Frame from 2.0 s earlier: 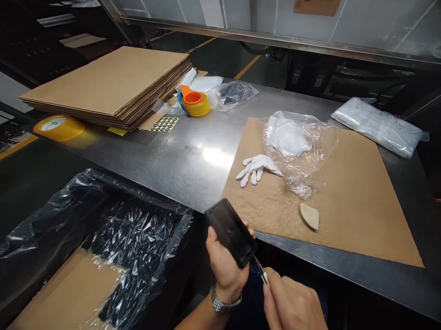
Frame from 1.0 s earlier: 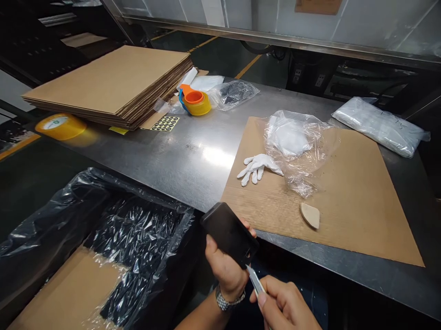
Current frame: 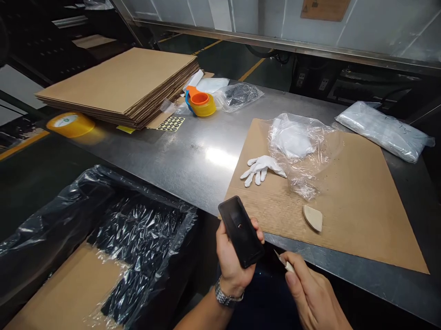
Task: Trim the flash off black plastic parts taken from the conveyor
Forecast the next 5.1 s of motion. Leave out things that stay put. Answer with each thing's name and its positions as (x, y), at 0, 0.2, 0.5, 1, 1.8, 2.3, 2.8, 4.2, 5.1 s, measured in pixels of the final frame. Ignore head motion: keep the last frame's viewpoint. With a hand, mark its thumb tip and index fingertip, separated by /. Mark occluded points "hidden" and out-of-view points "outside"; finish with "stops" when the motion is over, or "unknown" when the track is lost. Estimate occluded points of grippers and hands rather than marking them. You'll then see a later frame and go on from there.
black rectangular plastic shell: (241, 231) (243, 231) (244, 233) (243, 234) (246, 233) (250, 234) hidden (277, 251) (276, 266)
cream-handled utility knife: (290, 269) (285, 270) (281, 273) (279, 274) (282, 272) (281, 269) (280, 272) (348, 235) (348, 235)
left hand: (230, 218)/(248, 221) (230, 218)/(252, 221) (229, 218)/(253, 220) (227, 221)/(254, 222) (233, 217)/(257, 222) (237, 217)/(260, 224) unknown
right hand: (289, 273)/(280, 270) (290, 276)/(281, 267) (284, 281)/(279, 260) (283, 281)/(278, 260) (286, 277)/(280, 256) (286, 272)/(289, 286) (277, 270)/(280, 294) (264, 283)/(262, 273) (265, 267)/(256, 273)

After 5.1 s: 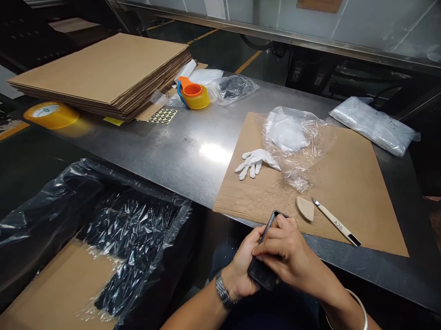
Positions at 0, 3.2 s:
black rectangular plastic shell: (269, 252) (279, 201)
beige wedge-shaped block: (306, 208) (317, 207)
left hand: (272, 227)/(280, 237) (298, 209)/(294, 189)
right hand: (258, 254)/(250, 259) (332, 208)/(329, 191)

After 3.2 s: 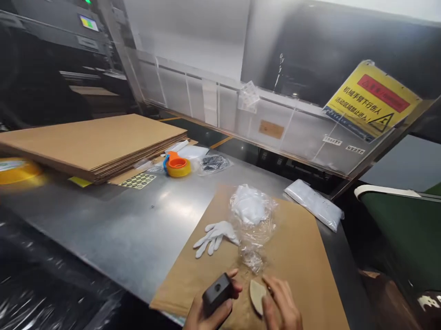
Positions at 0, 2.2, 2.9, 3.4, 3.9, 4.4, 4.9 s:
black rectangular plastic shell: (218, 293) (181, 291) outside outside outside outside outside
beige wedge-shaped block: (258, 296) (180, 284) outside outside (258, 319) (287, 282) (287, 282)
left hand: (231, 304)/(236, 277) (184, 259)/(207, 269) (196, 288)/(214, 279) (209, 291)/(217, 308) (208, 319)/(208, 313) outside outside
right hand: (268, 296)/(267, 276) (188, 296)/(187, 265) outside outside (275, 278)/(279, 266) outside outside

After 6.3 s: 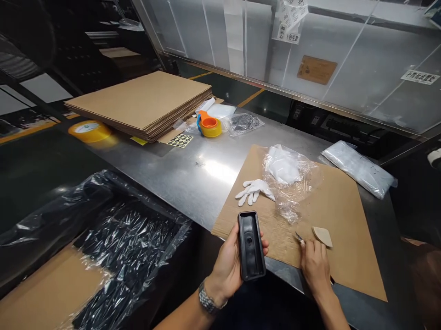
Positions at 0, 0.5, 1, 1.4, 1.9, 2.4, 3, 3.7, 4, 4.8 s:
black rectangular plastic shell: (251, 246) (236, 238) (233, 239) (231, 237) (229, 238) (230, 239) (229, 239) (219, 238) (216, 240) (216, 242)
cream-handled utility knife: (305, 246) (259, 288) (251, 289) (251, 285) (248, 285) (249, 284) (248, 285) (250, 280) (248, 281) (246, 281)
left hand: (243, 226)/(262, 234) (221, 218)/(233, 206) (217, 219)/(227, 208) (214, 220)/(224, 208) (209, 223)/(219, 209) (210, 222)/(221, 208) (210, 226)/(220, 209) (195, 230)/(202, 208) (190, 235)/(198, 211) (188, 241)/(192, 213)
right hand: (303, 244)/(303, 249) (253, 287)/(261, 314) (246, 279)/(249, 308) (244, 278)/(249, 306) (242, 276)/(248, 306) (245, 278)/(249, 306) (245, 281)/(250, 311) (259, 283)/(252, 269) (261, 282)/(252, 267) (260, 286)/(249, 271)

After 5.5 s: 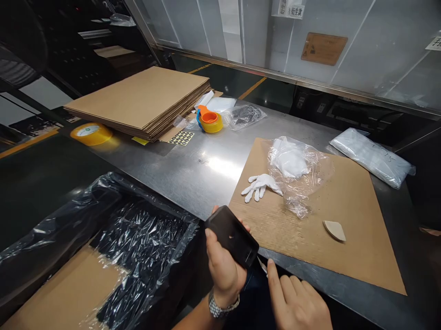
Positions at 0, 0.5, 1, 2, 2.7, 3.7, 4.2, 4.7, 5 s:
black rectangular plastic shell: (232, 237) (242, 239) (241, 241) (241, 241) (243, 241) (247, 241) (261, 247) (269, 261) (274, 275)
cream-handled utility knife: (267, 273) (283, 267) (277, 277) (276, 276) (282, 273) (279, 307) (306, 235) (312, 235) (312, 235)
left hand: (209, 227)/(216, 209) (230, 217)/(244, 214) (226, 219)/(238, 206) (221, 222)/(232, 206) (227, 219)/(237, 206) (230, 221)/(242, 206) (253, 222)/(270, 231) (268, 233)/(277, 247) (275, 240)/(293, 250)
right hand: (278, 285)/(268, 263) (290, 278)/(279, 258) (284, 284)/(278, 265) (283, 283)/(277, 263) (288, 277)/(282, 265) (269, 288)/(269, 320) (305, 233)/(301, 228) (259, 293)/(256, 283) (269, 268)/(262, 270)

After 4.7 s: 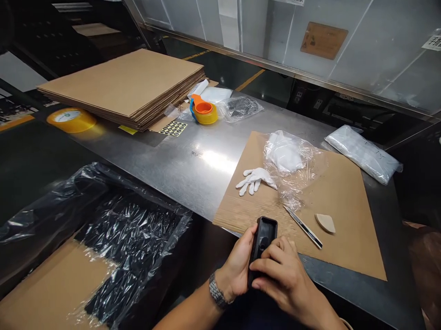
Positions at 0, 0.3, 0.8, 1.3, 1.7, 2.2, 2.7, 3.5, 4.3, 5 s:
black rectangular plastic shell: (262, 251) (266, 265) (264, 265) (263, 265) (260, 257) (260, 247) (258, 260) (254, 248) (256, 252) (255, 253)
cream-handled utility knife: (304, 227) (304, 227) (304, 227) (304, 227) (304, 227) (304, 227) (304, 227) (295, 222) (282, 249) (281, 251)
left hand: (261, 225)/(270, 238) (268, 232)/(285, 241) (263, 233)/(282, 258) (260, 233)/(271, 231) (254, 225)/(274, 245) (263, 229)/(263, 217) (251, 222)/(273, 241) (264, 240)/(255, 217) (263, 250)/(257, 226) (263, 251)/(257, 227)
right hand: (251, 282)/(248, 272) (262, 258)/(254, 260) (282, 229)/(277, 218) (275, 232)/(271, 240) (270, 284)/(270, 231) (263, 264)/(266, 228) (284, 244)/(274, 236) (295, 222)/(294, 224) (285, 257)/(277, 239) (284, 257)/(277, 239)

